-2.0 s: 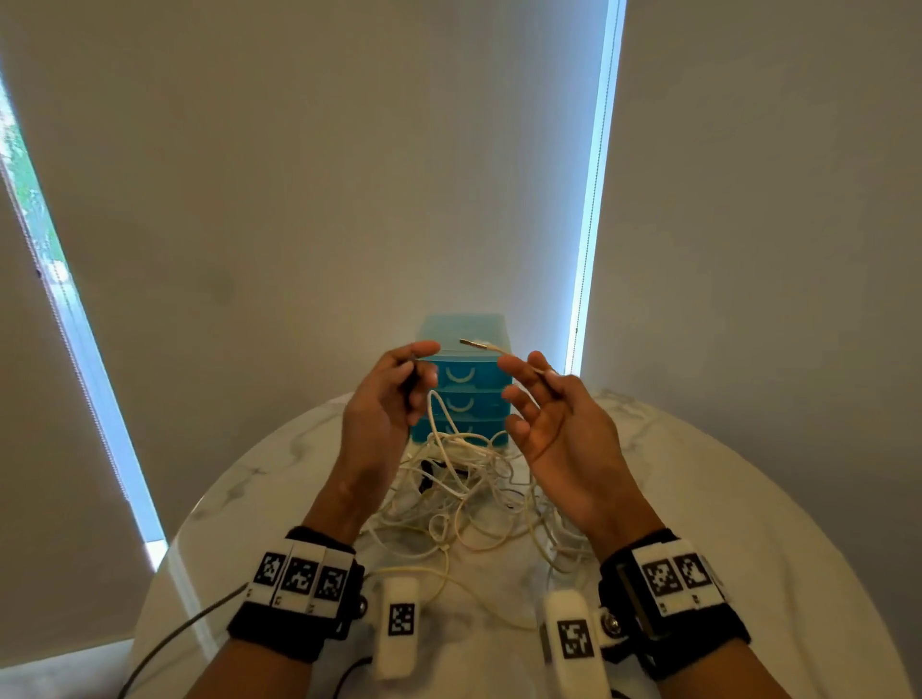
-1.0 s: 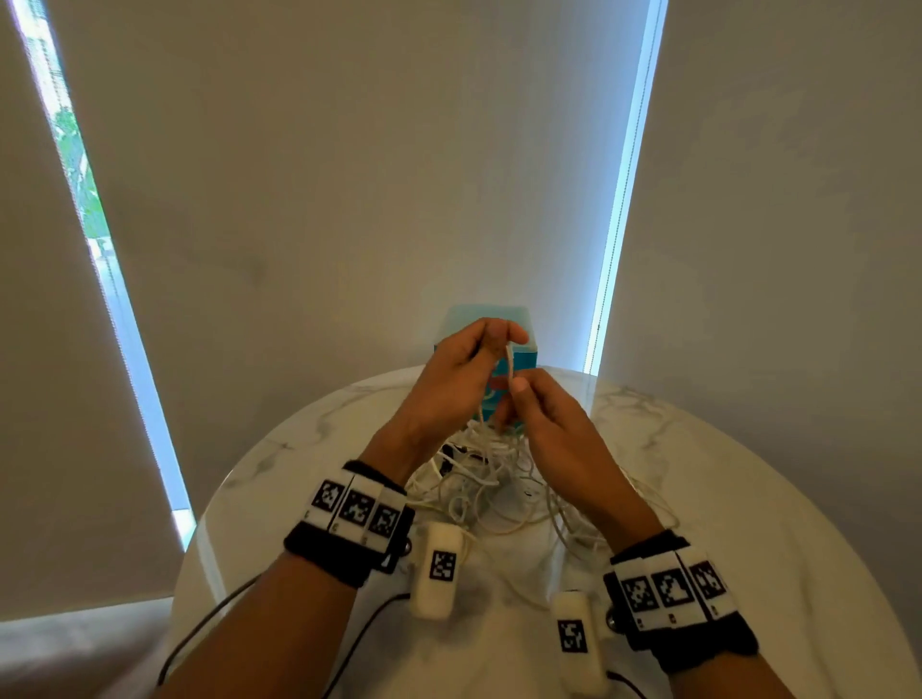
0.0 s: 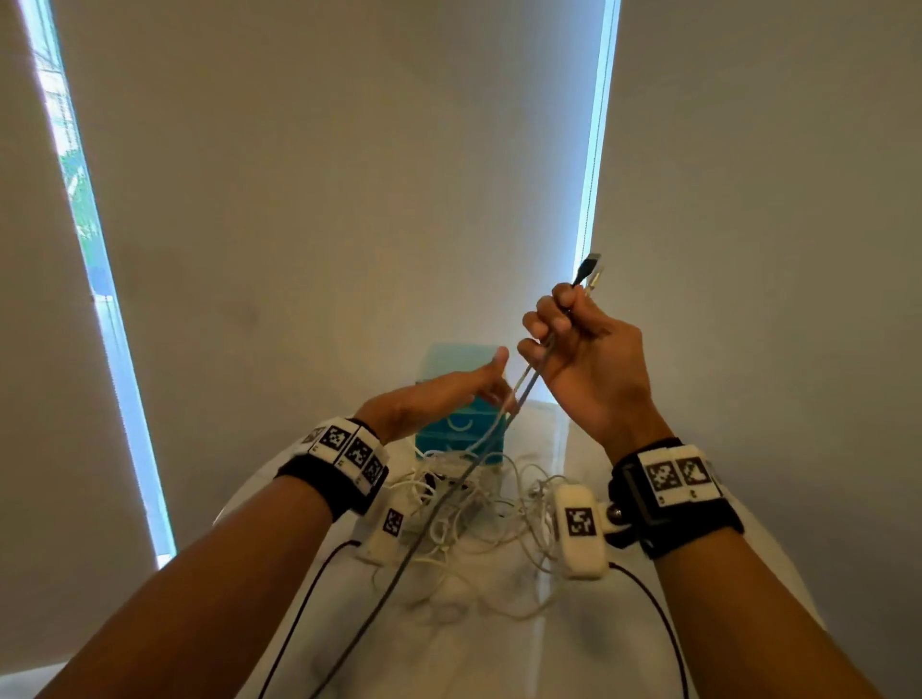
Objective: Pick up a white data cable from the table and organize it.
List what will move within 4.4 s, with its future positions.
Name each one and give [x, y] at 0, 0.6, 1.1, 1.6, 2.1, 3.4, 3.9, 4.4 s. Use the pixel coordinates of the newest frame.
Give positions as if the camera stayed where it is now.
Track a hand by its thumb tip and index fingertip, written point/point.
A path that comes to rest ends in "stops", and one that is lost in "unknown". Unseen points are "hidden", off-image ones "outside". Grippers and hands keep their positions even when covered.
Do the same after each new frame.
black USB cable: [565, 310] [610, 353] [545, 363] [632, 361] [582, 369] [569, 369] [520, 339] [466, 364]
white data cable: [521, 382] [496, 389] [475, 332] [587, 356] [477, 386] [445, 326] [396, 349] [452, 387]
left hand: [506, 350]/[519, 413] [423, 332]/[397, 373] [425, 304]/[434, 358] [327, 325]/[330, 362] [420, 360]/[420, 397] [351, 279]/[369, 309] [223, 364]/[215, 354] [452, 430]/[454, 390]
right hand: [568, 294]/[562, 305] [594, 338]/[606, 343] [515, 324]/[517, 341] [612, 328]/[614, 337] [538, 341]/[559, 351] [556, 323]/[550, 345] [532, 297]/[517, 316] [478, 327]/[458, 338]

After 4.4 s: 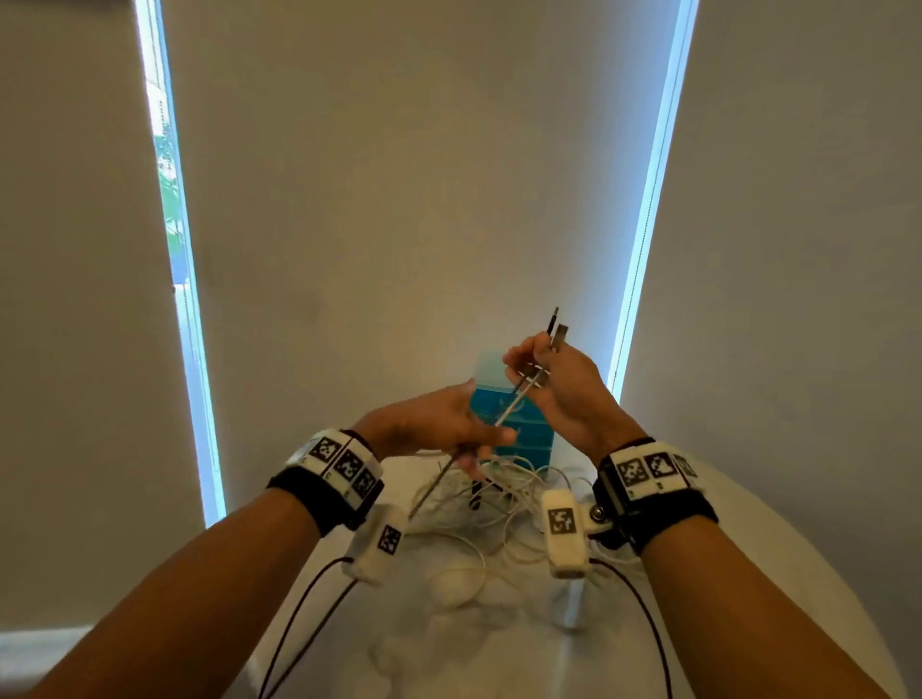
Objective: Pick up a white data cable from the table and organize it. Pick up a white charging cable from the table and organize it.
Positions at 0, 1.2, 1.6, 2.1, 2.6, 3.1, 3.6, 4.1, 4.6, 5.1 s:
black USB cable: [530, 375] [544, 425] [561, 427] [548, 425] [511, 419] [510, 431] [498, 427] [482, 397] [514, 425] [510, 418]
white data cable: [516, 396] [533, 436] [545, 434] [558, 431] [507, 414] [506, 418] [499, 415] [478, 387] [506, 415] [502, 409]
thin white charging cable: hidden hidden hidden hidden [544, 523] [552, 517] [550, 473] [593, 398] [566, 401] [563, 414]
left hand: [515, 439]/[516, 399] [528, 379]/[555, 427] [548, 417]/[559, 434] [536, 415]/[552, 432] [502, 413]/[518, 434] [500, 421]/[511, 444] [515, 419]/[515, 443] [504, 418]/[504, 405] [537, 425]/[538, 414] [535, 417]/[539, 417]
right hand: [544, 339]/[524, 349] [583, 385]/[556, 416] [582, 402]/[554, 423] [570, 403]/[537, 412] [588, 447]/[568, 448] [544, 502]/[543, 501] [565, 480]/[558, 489] [622, 403]/[605, 402] [583, 414]/[567, 418] [554, 440]/[551, 444]

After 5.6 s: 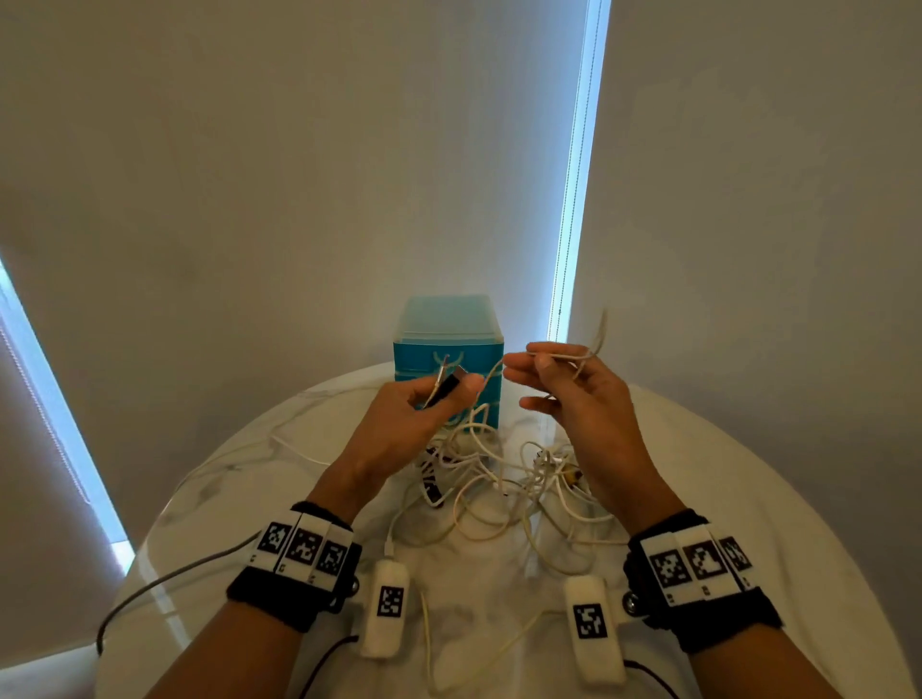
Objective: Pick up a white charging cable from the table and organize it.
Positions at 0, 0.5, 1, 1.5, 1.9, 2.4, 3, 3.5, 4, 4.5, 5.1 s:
black USB cable: [444, 388] [401, 365] [428, 393] [420, 374] [462, 385] [520, 408] [481, 383] [400, 350] [466, 396] [425, 366] [432, 366]
white data cable: [436, 382] [390, 358] [419, 383] [410, 365] [451, 374] [510, 399] [474, 379] [399, 339] [466, 384] [418, 348] [425, 356]
thin white charging cable: [540, 356] [486, 331] [528, 379] [614, 379] [601, 380] [614, 368] [611, 345] [526, 308] [575, 342] [502, 381] [523, 397]
left hand: [472, 378]/[478, 389] [435, 362]/[435, 365] [461, 390]/[461, 395] [442, 358]/[460, 376] [502, 385]/[495, 404] [549, 410]/[552, 378] [511, 369]/[517, 363] [431, 328]/[431, 324] [504, 385]/[508, 403] [439, 340]/[461, 357] [451, 344]/[475, 362]
right hand: [558, 354]/[540, 348] [459, 433]/[467, 428] [550, 365]/[528, 368] [579, 365]/[559, 371] [565, 362]/[539, 370] [587, 323]/[587, 311] [631, 317]/[635, 315] [494, 414]/[484, 426] [567, 344]/[552, 345] [466, 415]/[469, 427] [484, 394]/[487, 384]

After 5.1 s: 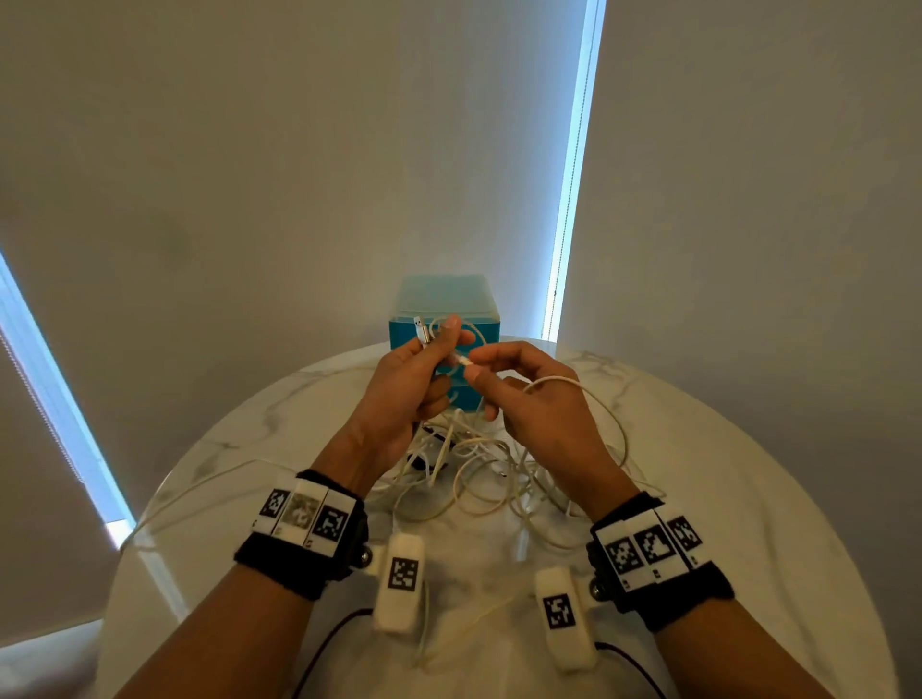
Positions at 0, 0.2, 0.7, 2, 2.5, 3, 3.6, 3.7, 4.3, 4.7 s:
black USB cable: [428, 343] [415, 342] [482, 370] [370, 310] [155, 285] [243, 271] [383, 315] [397, 322] [484, 344] [487, 331]
white data cable: [421, 333] [411, 334] [474, 359] [354, 313] [142, 298] [219, 272] [369, 317] [386, 321] [432, 338] [465, 350]
thin white charging cable: [519, 375] [525, 334] [520, 190] [462, 305] [409, 250] [301, 270] [451, 361] [447, 358] [494, 361] [503, 336]
left hand: [447, 321]/[471, 340] [435, 315]/[455, 349] [506, 358]/[521, 361] [399, 299]/[411, 309] [148, 242]/[181, 256] [272, 231]/[278, 242] [347, 276]/[407, 309] [369, 295]/[420, 324] [504, 335]/[495, 364] [490, 358]/[496, 373]
right hand: [480, 371]/[483, 361] [528, 336]/[522, 326] [569, 215]/[566, 211] [480, 307]/[476, 316] [645, 199]/[632, 187] [429, 256]/[414, 241] [457, 336]/[438, 356] [446, 348]/[427, 371] [444, 385]/[441, 395] [477, 319]/[458, 354]

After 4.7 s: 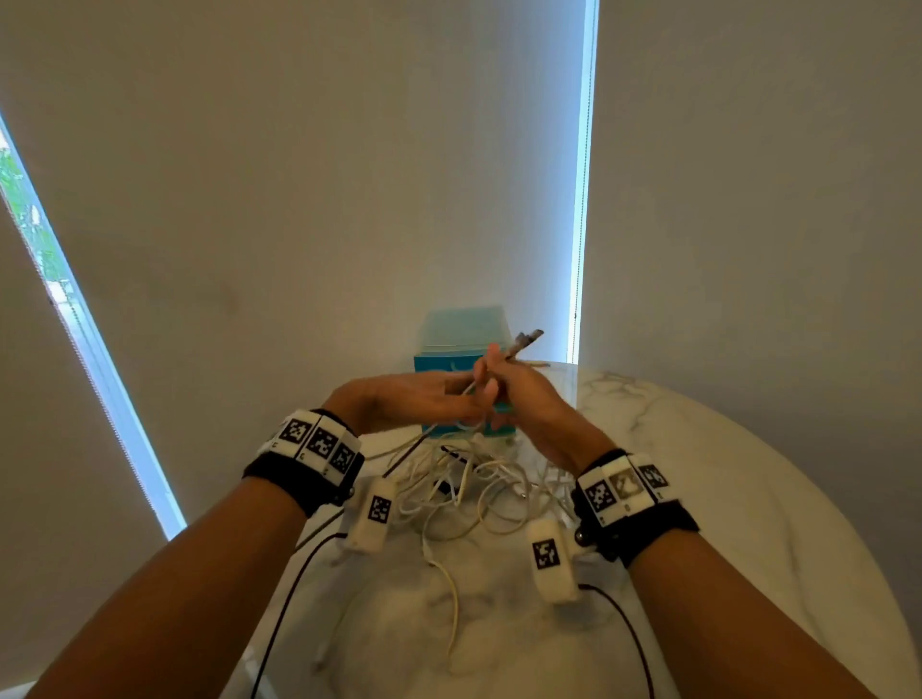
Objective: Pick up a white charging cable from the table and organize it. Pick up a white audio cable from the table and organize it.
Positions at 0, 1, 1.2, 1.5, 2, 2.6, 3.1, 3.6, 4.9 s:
black USB cable: [497, 363] [424, 346] [416, 362] [488, 371] [522, 389] [469, 363] [431, 389] [370, 513] [448, 360]
white data cable: [478, 382] [432, 351] [439, 366] [468, 392] [523, 397] [478, 357] [442, 384] hidden [448, 379]
thin white charging cable: [511, 368] [454, 353] [454, 364] [470, 411] [526, 406] [479, 374] [440, 395] hidden hidden
white audio cable: hidden [444, 489] [444, 489] [444, 489] [444, 489] [444, 489] [509, 400] [547, 415] [491, 373]
left hand: [500, 388]/[508, 400] [280, 331]/[254, 356] [252, 370]/[251, 372] [465, 352]/[483, 396] [509, 382]/[516, 409] [467, 343]/[484, 368] [467, 400]/[458, 416] [449, 519]/[437, 543] [461, 366]/[486, 370]
right hand: [488, 353]/[472, 386] [543, 285]/[550, 322] [514, 282]/[495, 331] [505, 331]/[456, 365] [552, 358]/[536, 346] [494, 369]/[516, 337] [482, 398]/[507, 364] [568, 366]/[550, 353] [476, 423]/[480, 416]

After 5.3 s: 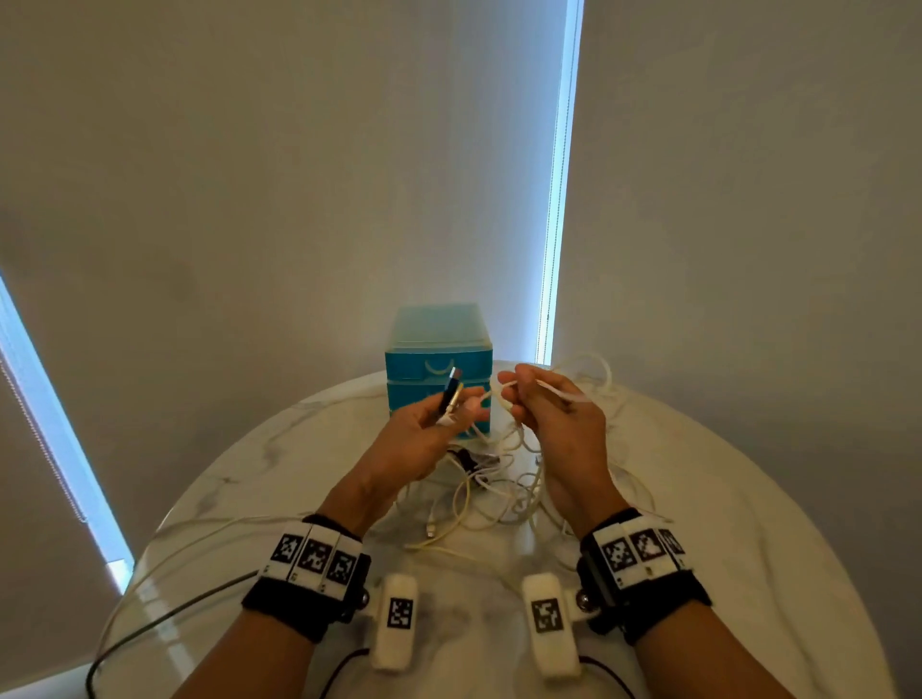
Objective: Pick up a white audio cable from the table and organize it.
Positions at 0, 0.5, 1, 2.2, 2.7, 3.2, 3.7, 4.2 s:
black USB cable: [448, 395] [431, 378] [397, 371] [408, 359] [280, 360] [284, 357] [380, 360] [385, 363]
white data cable: [452, 405] [418, 403] [404, 378] [402, 358] [263, 352] [271, 357] [367, 371] [393, 377]
white audio cable: [526, 386] [496, 394] [462, 395] [458, 401] [409, 391] [402, 388] [449, 410] [447, 390]
left hand: [472, 397]/[482, 392] [443, 368]/[470, 397] [430, 375]/[437, 387] [414, 358]/[438, 370] [288, 341]/[301, 348] [293, 338]/[310, 341] [400, 359]/[399, 384] [423, 371]/[438, 380]
right hand: [529, 374]/[521, 370] [522, 377]/[512, 373] [503, 384]/[488, 404] [472, 409]/[448, 398] [513, 405]/[506, 378] [453, 419]/[450, 405] [488, 380]/[492, 363] [471, 393]/[449, 405]

